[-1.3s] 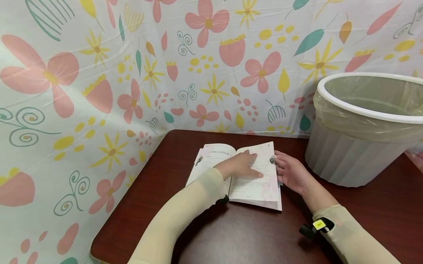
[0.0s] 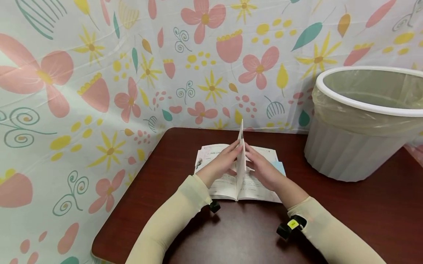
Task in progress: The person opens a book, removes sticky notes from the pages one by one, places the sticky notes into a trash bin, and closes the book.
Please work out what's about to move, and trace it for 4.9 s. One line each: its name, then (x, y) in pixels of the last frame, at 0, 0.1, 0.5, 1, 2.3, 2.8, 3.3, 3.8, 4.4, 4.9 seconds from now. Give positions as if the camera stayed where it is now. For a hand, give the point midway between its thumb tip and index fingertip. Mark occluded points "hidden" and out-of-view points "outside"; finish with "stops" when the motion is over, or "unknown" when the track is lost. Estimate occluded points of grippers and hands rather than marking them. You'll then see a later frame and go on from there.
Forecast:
left hand: (249, 141) (246, 141) (231, 136) (217, 136) (208, 141) (216, 140) (254, 161) (265, 169) (268, 175) (268, 177)
right hand: (251, 146) (247, 149) (234, 166) (229, 184) (249, 162) (260, 155) (266, 156) (274, 159) (283, 162) (285, 163)

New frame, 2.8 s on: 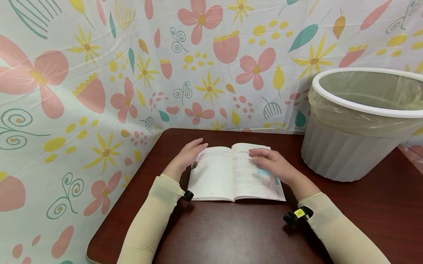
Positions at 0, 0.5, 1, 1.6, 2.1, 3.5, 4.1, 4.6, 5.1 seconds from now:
light blue sticky note: (265, 173) (265, 173) (265, 173) (265, 173) (273, 174) (275, 175) (276, 177) stops
left hand: (213, 141) (251, 162) (262, 170) (265, 175) (265, 177) stops
right hand: (257, 156) (263, 156) (272, 159) (280, 163) (282, 163) (278, 165) (278, 167) stops

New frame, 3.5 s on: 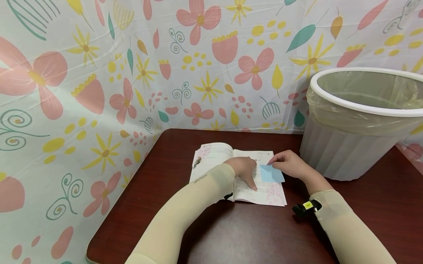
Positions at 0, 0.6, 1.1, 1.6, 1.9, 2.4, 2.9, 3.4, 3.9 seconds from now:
right hand: (277, 165) (277, 166) (277, 167) (277, 169) (276, 169) (276, 169) (277, 169) (276, 161) (276, 154)

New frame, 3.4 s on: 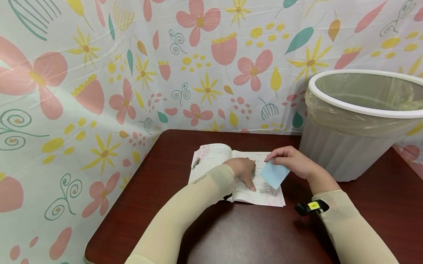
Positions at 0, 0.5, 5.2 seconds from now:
right hand: (275, 162) (274, 155) (356, 28)

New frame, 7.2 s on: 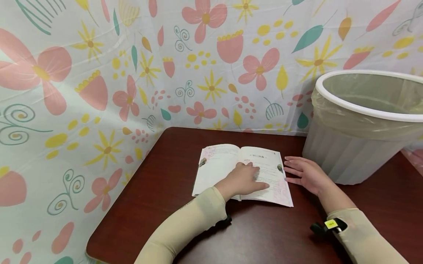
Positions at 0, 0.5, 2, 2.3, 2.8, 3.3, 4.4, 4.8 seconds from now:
white paperback book: (241, 172) (244, 172) (253, 169) (250, 168) (241, 170) (234, 167) (238, 172) (242, 172)
left hand: (271, 177) (273, 176) (277, 160) (270, 152) (250, 140) (232, 137) (232, 148) (235, 146)
right hand: (293, 158) (298, 154) (284, 144) (272, 142) (251, 146) (238, 160) (241, 177) (244, 174)

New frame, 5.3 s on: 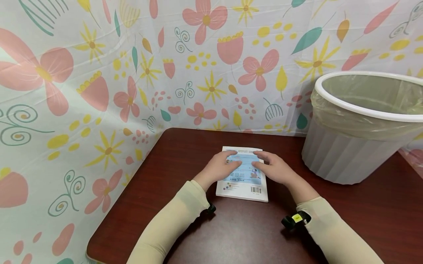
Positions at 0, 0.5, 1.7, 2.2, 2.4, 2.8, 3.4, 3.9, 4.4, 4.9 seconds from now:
white paperback book: (243, 172) (242, 173) (242, 169) (239, 169) (240, 171) (246, 171) (269, 170) (287, 163) (273, 161) (257, 169)
left hand: (246, 157) (252, 164) (249, 165) (248, 165) (248, 166) (251, 168) (268, 170) (285, 169) (273, 166) (240, 158)
right hand: (259, 158) (263, 161) (267, 151) (262, 155) (263, 159) (269, 160) (290, 155) (298, 140) (274, 134) (250, 138)

